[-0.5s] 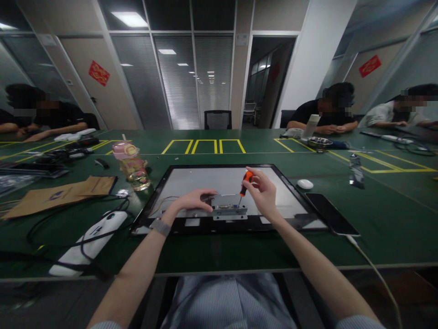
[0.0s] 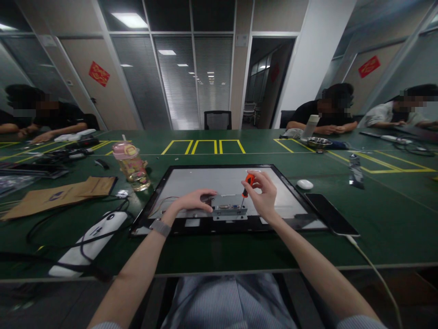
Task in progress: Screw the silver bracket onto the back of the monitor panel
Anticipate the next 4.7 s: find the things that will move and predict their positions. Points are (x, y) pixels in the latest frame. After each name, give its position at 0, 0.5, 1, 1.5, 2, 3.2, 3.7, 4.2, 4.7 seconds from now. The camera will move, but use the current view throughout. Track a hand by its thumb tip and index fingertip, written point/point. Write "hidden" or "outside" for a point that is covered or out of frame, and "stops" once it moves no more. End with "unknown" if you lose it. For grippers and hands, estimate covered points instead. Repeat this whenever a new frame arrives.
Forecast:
right hand: (245, 183)/(247, 173) (247, 183)/(245, 176) (254, 175)/(247, 177) (252, 177)/(247, 180) (251, 179)/(245, 177) (253, 176)/(248, 174) (256, 177)/(249, 172) stops

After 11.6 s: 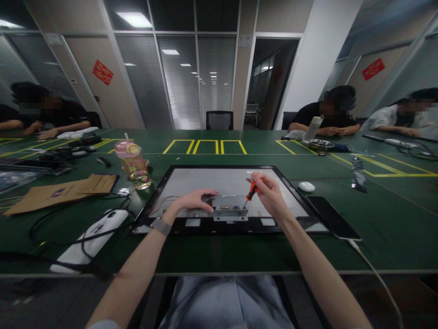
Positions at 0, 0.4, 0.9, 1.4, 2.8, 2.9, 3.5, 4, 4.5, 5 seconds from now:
right hand: (257, 181)/(255, 182) (260, 178)/(251, 174) (258, 179)/(250, 173) (256, 180)/(250, 172) (258, 180)/(257, 184) (258, 179)/(255, 179) (260, 177)/(253, 176) (258, 178)/(252, 174) (260, 178)/(253, 178) (260, 178)/(254, 182)

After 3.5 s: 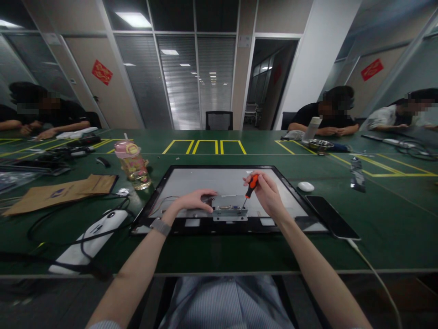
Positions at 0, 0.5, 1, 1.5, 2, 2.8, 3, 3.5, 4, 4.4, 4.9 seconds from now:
right hand: (260, 177)/(253, 176) (258, 178)/(252, 174) (260, 178)/(253, 178) (260, 178)/(253, 182) (250, 188)/(248, 176) (255, 184)/(249, 177) stops

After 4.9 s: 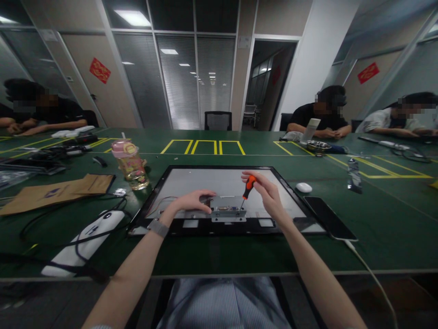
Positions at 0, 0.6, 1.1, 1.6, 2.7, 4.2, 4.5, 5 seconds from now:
right hand: (254, 183)/(246, 174) (256, 182)/(247, 172) (255, 183)/(247, 173) (255, 183)/(246, 175) (252, 183)/(247, 173) (252, 184)/(247, 177) (255, 182)/(247, 179) (254, 184)/(248, 185)

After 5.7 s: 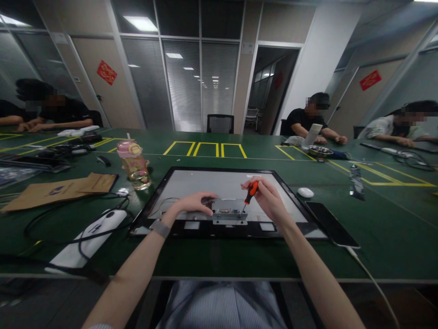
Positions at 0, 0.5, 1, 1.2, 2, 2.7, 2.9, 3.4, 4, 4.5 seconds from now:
right hand: (260, 182)/(251, 183) (258, 183)/(251, 181) (250, 188)/(250, 182) (256, 185)/(249, 177) (252, 188)/(252, 186) (260, 181)/(251, 178) (253, 186)/(249, 178) (260, 181)/(253, 184) (257, 184)/(253, 183) (258, 184)/(253, 181)

